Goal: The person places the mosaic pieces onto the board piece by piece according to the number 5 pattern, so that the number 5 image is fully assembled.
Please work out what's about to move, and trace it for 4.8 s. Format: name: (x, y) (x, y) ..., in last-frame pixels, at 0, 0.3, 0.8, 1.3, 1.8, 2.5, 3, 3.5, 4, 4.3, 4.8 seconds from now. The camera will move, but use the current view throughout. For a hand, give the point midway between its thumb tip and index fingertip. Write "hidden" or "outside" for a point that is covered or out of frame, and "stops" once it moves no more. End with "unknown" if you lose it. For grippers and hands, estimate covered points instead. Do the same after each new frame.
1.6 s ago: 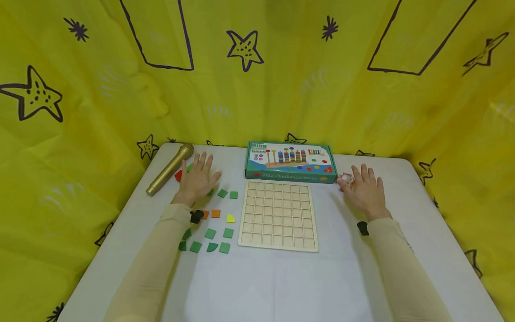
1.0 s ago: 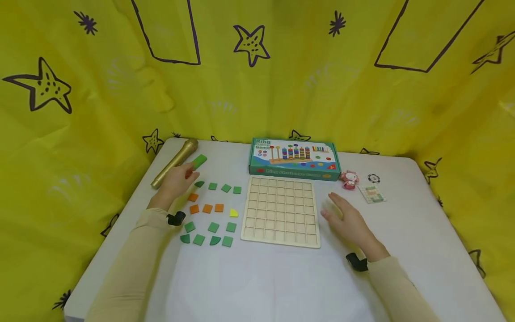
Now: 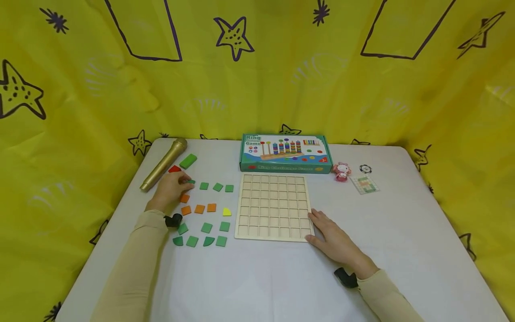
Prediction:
green quarter-circle tile: (192, 182) (197, 177) (247, 178) (266, 186) stops
green square tile: (204, 186) (204, 186) (204, 186) (204, 186) (204, 186) (204, 186) (203, 185) (225, 177) (261, 181) (268, 184) (273, 186)
left hand: (195, 183) (200, 178) (250, 176) (270, 185) (265, 185) (205, 184) (207, 186) (230, 179) (267, 182) (274, 185) (278, 187)

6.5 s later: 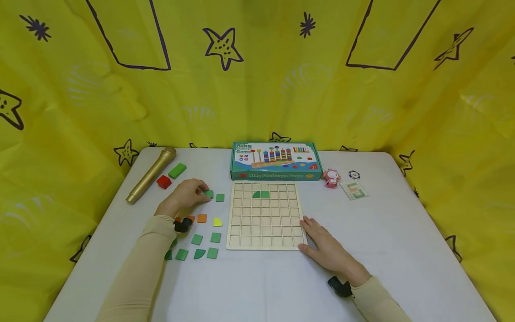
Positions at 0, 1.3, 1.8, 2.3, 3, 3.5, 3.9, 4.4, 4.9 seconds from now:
green square tile: (209, 194) (274, 192) stops
green square tile: (220, 198) (220, 198) (220, 198) (220, 198) (221, 198) (236, 188) (269, 190) (283, 194) (283, 195)
left hand: (213, 196) (278, 195) (280, 195) (253, 192) (224, 199) (241, 191) (273, 192) (288, 195) (289, 195)

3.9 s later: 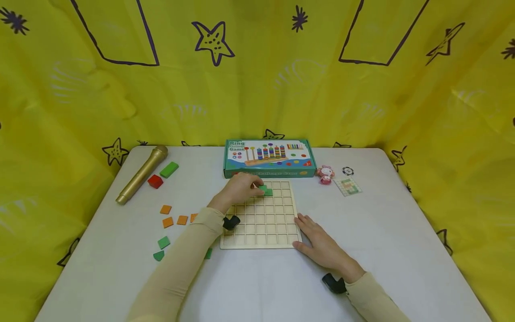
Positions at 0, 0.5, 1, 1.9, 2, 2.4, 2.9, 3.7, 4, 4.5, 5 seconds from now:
green square tile: (263, 188) (277, 191) stops
orange square tile: (166, 209) (166, 209) (166, 209) (166, 209) (166, 209) (166, 209) (166, 208) (192, 192) (216, 188) (248, 192) (249, 199)
left hand: (267, 190) (282, 193) (283, 193) (238, 192) (221, 194) (173, 201) (168, 211) (195, 195) (220, 191) (252, 193) (254, 200)

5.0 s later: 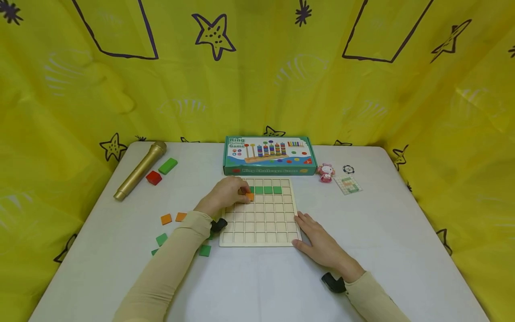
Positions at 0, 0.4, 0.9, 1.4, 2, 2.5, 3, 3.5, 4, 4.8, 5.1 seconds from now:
orange square tile: (166, 219) (166, 219) (166, 219) (166, 219) (167, 217) (195, 197) (247, 202) (250, 206) stops
left hand: (254, 198) (254, 199) (219, 192) (170, 211) (167, 219) (197, 201) (248, 204) (254, 208) (249, 206) (181, 218) (181, 219)

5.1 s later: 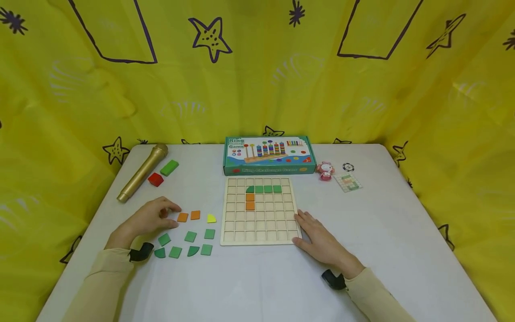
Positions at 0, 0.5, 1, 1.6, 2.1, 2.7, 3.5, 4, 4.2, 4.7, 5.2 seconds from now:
orange square tile: (183, 217) (182, 213) (192, 206) (235, 200) (257, 202) (259, 205) stops
orange square tile: (196, 215) (196, 215) (196, 215) (196, 215) (196, 215) (196, 215) (196, 215) (196, 215) (195, 214) (201, 208) (236, 200)
left hand: (182, 219) (182, 216) (193, 210) (236, 203) (258, 204) (260, 207) (225, 200) (195, 216) (195, 216) (203, 211) (240, 203)

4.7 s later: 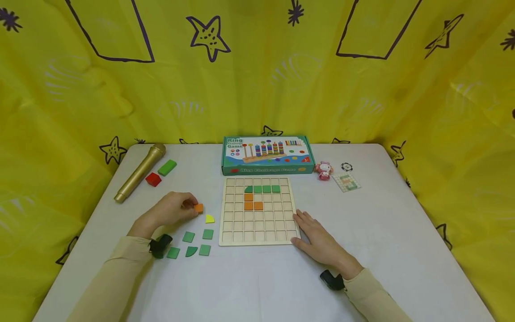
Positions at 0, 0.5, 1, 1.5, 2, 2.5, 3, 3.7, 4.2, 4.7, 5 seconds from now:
orange square tile: (199, 208) (235, 200) (264, 201) (268, 205) (268, 206) (268, 206) (268, 206) (268, 206) (268, 206) hidden hidden
yellow quarter-circle tile: (209, 219) (209, 219) (209, 219) (209, 219) (209, 219) (209, 219) (209, 219) (212, 214) (245, 205) (275, 204) (278, 206)
left hand: (201, 211) (239, 203) (268, 204) (272, 207) (252, 201) (215, 215) (211, 220) (215, 217) (246, 208) (276, 206) (280, 207)

